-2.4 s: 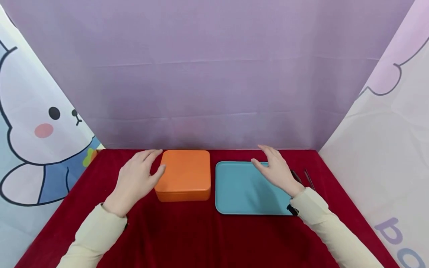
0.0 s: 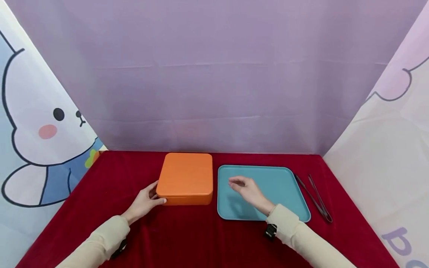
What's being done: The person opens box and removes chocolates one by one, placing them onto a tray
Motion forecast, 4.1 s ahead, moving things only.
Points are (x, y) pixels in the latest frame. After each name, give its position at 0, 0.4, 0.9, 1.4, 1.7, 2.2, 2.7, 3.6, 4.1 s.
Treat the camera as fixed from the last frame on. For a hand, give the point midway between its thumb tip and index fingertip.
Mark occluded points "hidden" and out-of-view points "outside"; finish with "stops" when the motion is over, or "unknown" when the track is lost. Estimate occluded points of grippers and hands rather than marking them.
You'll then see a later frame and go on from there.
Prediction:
right hand: (227, 182) (218, 175) (212, 175) (209, 175) stops

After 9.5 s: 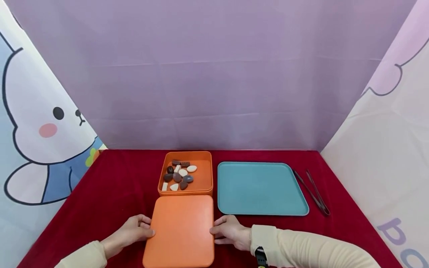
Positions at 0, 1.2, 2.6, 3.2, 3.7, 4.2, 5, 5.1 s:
left hand: (151, 230) (154, 232) (158, 177) stops
right hand: (210, 229) (213, 232) (227, 210) (253, 216) (292, 202) (313, 190) (313, 195) (313, 194)

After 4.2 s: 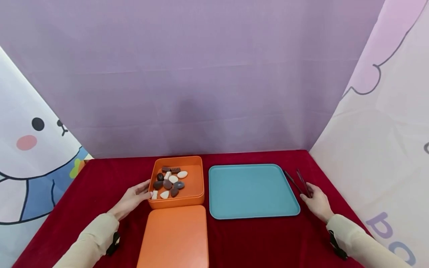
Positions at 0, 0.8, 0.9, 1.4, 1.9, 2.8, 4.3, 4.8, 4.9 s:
metal tongs: (300, 187) (300, 186) (301, 185) (306, 178) (301, 170) (260, 159) (202, 171) (196, 174) (196, 173)
right hand: (304, 189) (304, 194) (304, 193) (310, 186) (305, 178) (262, 167) (206, 177) (200, 179) (200, 180)

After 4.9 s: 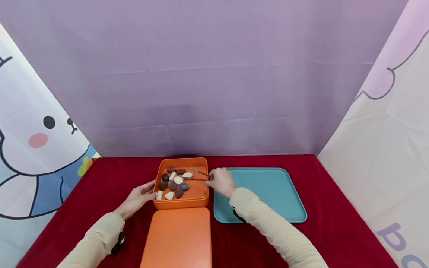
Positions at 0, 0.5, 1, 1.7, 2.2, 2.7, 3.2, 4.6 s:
metal tongs: (200, 176) (199, 174) (200, 176) (200, 174) (205, 169) (216, 169) (231, 168) (243, 178)
white oval chocolate: (188, 175) (188, 175) (188, 175) (185, 170) (189, 165) (198, 164) (213, 162) (226, 174)
right hand: (204, 182) (204, 181) (203, 182) (203, 180) (209, 175) (220, 175) (235, 174) (247, 182)

